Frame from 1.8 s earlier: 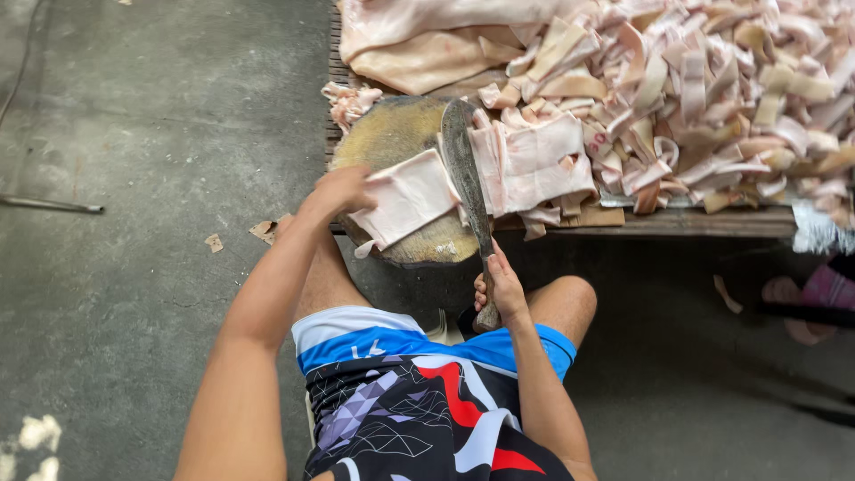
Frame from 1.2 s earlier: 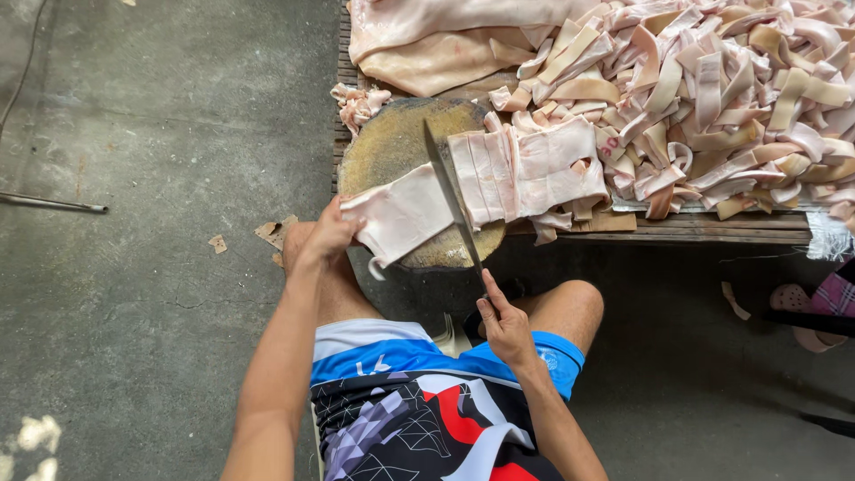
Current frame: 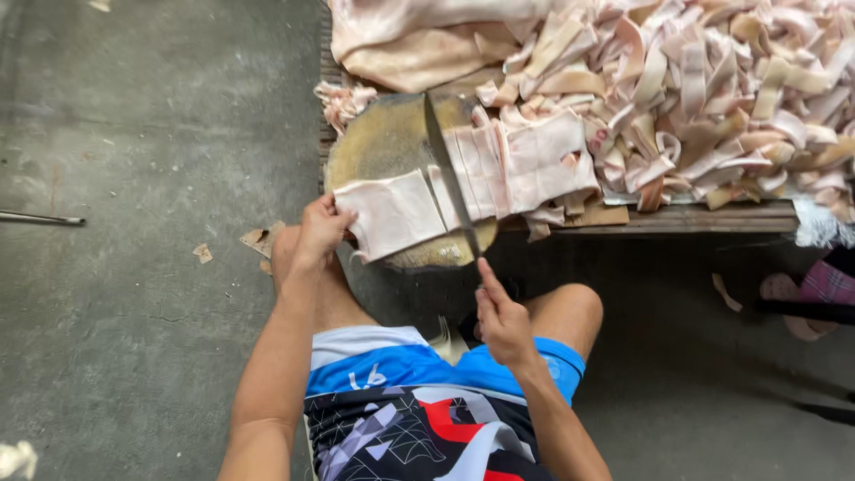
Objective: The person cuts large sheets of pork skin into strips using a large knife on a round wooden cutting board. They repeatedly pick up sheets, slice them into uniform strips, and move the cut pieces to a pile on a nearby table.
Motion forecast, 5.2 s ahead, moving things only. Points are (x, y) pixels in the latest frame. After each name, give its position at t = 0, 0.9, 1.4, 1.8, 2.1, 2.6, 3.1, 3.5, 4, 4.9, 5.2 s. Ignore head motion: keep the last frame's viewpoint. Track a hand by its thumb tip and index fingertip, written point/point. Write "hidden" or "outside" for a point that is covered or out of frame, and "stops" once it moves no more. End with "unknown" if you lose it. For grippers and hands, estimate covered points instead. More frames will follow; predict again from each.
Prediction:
large knife: (454, 187) (469, 199) (438, 185) (429, 166) (625, 102) (465, 137) (402, 181) (600, 121) (456, 190) (587, 203) (567, 195)
rectangular piece of pork skin: (391, 214) (387, 212) (397, 200) (400, 198) (399, 193) (391, 198) (386, 194) (389, 203) (405, 195) hidden hidden
bunch of pork skin strips: hidden hidden hidden hidden hidden hidden hidden (470, 169) (470, 169) (465, 194) (458, 189)
left hand: (355, 203)/(353, 186) (358, 190)/(363, 168) (366, 202)/(354, 195) (364, 189)/(362, 189) (362, 190)/(361, 189) (361, 194)/(362, 191) (360, 192)/(361, 188) (327, 204)/(330, 196) (394, 206)/(386, 177) (482, 177)/(488, 171) (457, 175)/(457, 174)
right hand: (479, 293)/(484, 258) (486, 286)/(496, 255) (470, 285)/(475, 251) (465, 280)/(470, 242) (493, 296)/(491, 273) (494, 284)/(504, 244) (446, 279)/(447, 246) (496, 313)/(474, 306) (476, 292)/(493, 255) (553, 282)/(558, 255) (539, 287)/(546, 256)

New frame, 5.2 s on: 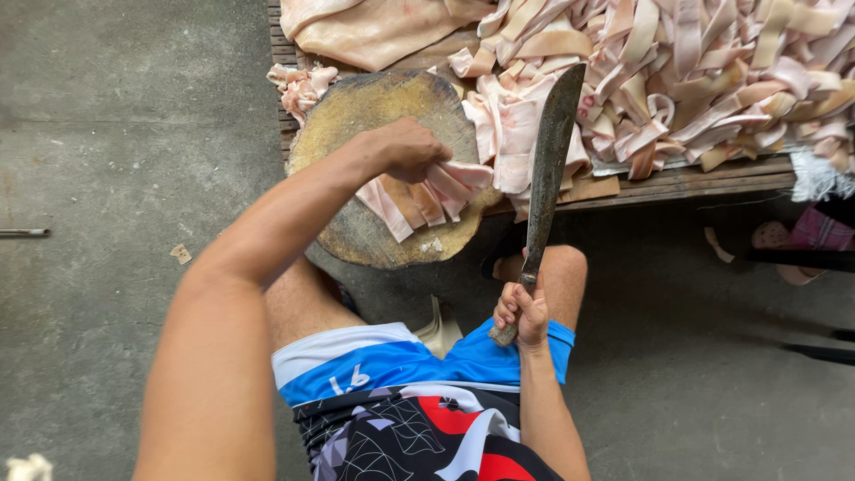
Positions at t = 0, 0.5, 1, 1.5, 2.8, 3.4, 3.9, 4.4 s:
large knife: (546, 187) (549, 187) (543, 193) (593, 197) (623, 204) (586, 205) (415, 195) hidden
pork skin sheet with a hole: (518, 140) (518, 140) (518, 140) (518, 140) (576, 122) (415, 210) (395, 200) (399, 198)
bunch of pork skin strips: (425, 195) (425, 190) (428, 201) (508, 73) hidden hidden hidden hidden
left hand: (428, 173)/(428, 170) (375, 238)/(478, 196) (429, 199)/(431, 186) (502, 116)/(472, 61) (562, 104)/(567, 102) (365, 219)/(366, 202) (334, 207)/(336, 198) (333, 204)/(336, 193)
right hand: (521, 288)/(527, 252) (523, 286)/(532, 251) (522, 287)/(528, 253) (556, 290)/(556, 258) (563, 283)/(577, 252) (563, 313)/(560, 278) (453, 293)/(455, 257) (461, 289)/(465, 259)

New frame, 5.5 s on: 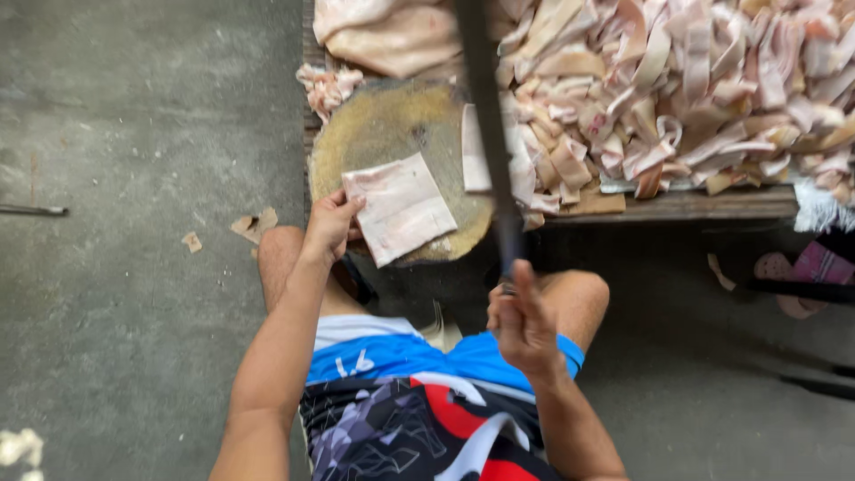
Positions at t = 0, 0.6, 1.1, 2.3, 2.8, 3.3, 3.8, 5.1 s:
large knife: (492, 134) (450, 192) (430, 187) (497, 124) (443, 154) (407, 196) (564, 121) (610, 208)
bunch of pork skin strips: hidden hidden hidden hidden (440, 185) (440, 185) (440, 185) (452, 208)
left hand: (362, 201)/(367, 195) (367, 205)/(369, 197) (358, 223)/(366, 227) (374, 224)/(378, 222) (379, 222)/(380, 219) (384, 220)/(383, 217) (367, 216)/(369, 218) (429, 208)/(435, 197)
right hand: (501, 304)/(514, 270) (467, 278)/(476, 246) (457, 293)/(464, 259) (491, 312)/(514, 285) (469, 278)/(478, 236) (433, 290)/(436, 255) (502, 316)/(535, 286) (574, 294)/(564, 280)

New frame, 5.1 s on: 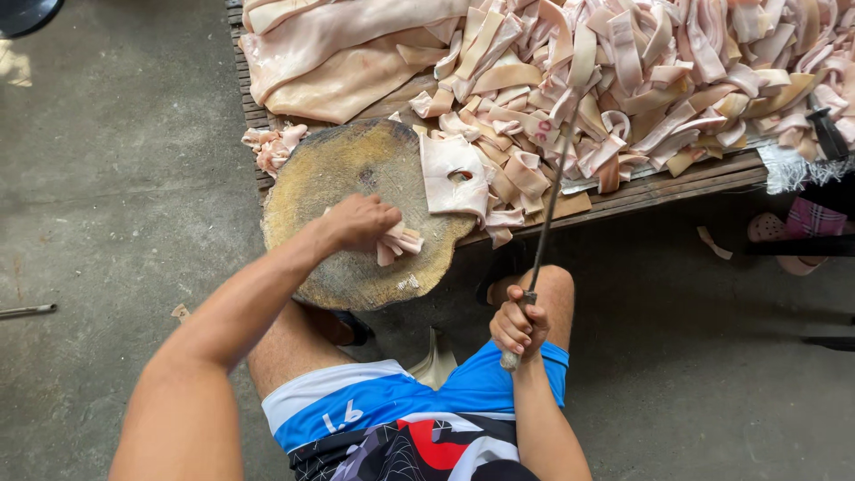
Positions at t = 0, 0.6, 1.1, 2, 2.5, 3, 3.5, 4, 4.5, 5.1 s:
large knife: (552, 214) (566, 206) (585, 213) (395, 214) (376, 200) (386, 222) (353, 190) (373, 178) (339, 235) (350, 234)
small pork skin piece with a hole: (454, 175) (454, 175) (468, 185) (362, 247) (353, 251) (353, 252) (343, 246) (331, 251) (318, 247) (323, 247)
left hand: (378, 241)/(382, 228) (483, 154)/(459, 122) (444, 179)/(433, 154) (336, 253)/(331, 247) (331, 257)/(327, 255) (327, 255)/(326, 250) (320, 250)/(318, 245) (313, 243)/(314, 238) (321, 260)/(320, 259) (323, 258)/(320, 258)
right hand: (531, 308)/(517, 295) (535, 296)/(531, 293) (554, 297)/(550, 293) (439, 318)/(447, 278) (421, 317)/(424, 277) (422, 299)/(421, 268) (404, 327)/(399, 300) (421, 304)/(421, 265) (392, 329)/(385, 294) (397, 317)/(392, 284)

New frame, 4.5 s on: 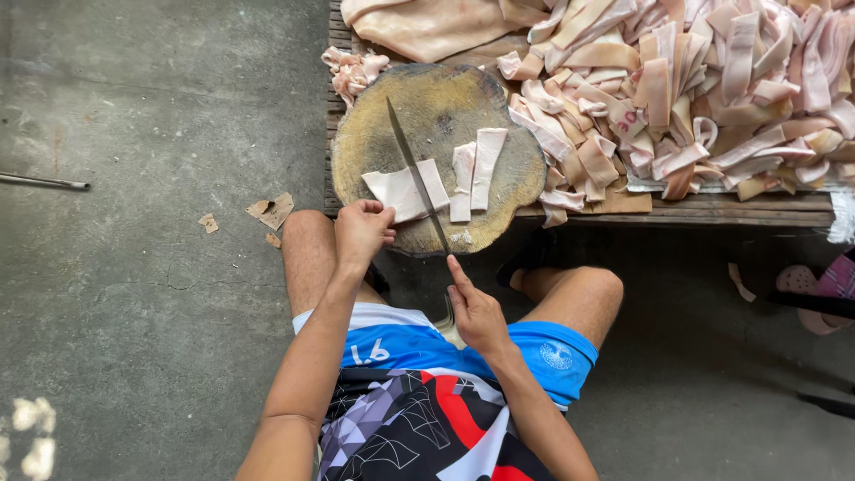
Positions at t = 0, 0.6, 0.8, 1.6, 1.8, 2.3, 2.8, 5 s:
large knife: (421, 187) (429, 189) (443, 162) (481, 185) (566, 201) (611, 219) (627, 196) (654, 198)
bunch of pork skin strips: (476, 174) (476, 174) (476, 174) (456, 186) (485, 168) (528, 151) hidden hidden
left hand: (390, 209)/(386, 209) (391, 208)/(385, 208) (392, 209)/(390, 213) (456, 183)/(401, 171) (495, 200)/(445, 152) (489, 159)/(491, 151) (540, 125)/(539, 118) unknown
right hand: (448, 289)/(451, 254) (453, 280)/(458, 247) (471, 282)/(479, 241) (496, 305)/(511, 267) (536, 309)/(563, 279) (578, 308)/(599, 282) (581, 269)/(595, 248) (606, 274)/(604, 263)

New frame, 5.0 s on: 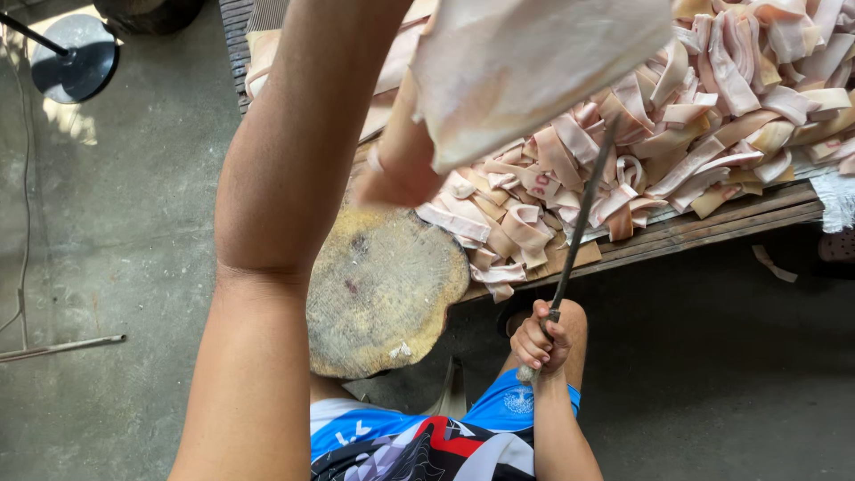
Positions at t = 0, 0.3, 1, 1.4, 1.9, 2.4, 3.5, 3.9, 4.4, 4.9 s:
large knife: (581, 227) (603, 292) (428, 238) (380, 238) (585, 236) (407, 278) (379, 270) (396, 234) (402, 243) (380, 268)
long pork skin sheet: hidden hidden (384, 250) (386, 269) (379, 276) (380, 286) (379, 276) (332, 305) (339, 298) (328, 293)
right hand: (551, 323)/(544, 314) (579, 333)/(579, 321) (454, 336)/(459, 302) (438, 345)/(433, 313) (497, 416)/(485, 387) (457, 358)/(454, 324) (429, 354)/(422, 325) (438, 343)/(438, 309) (444, 408)/(443, 371) (439, 360)/(431, 334)

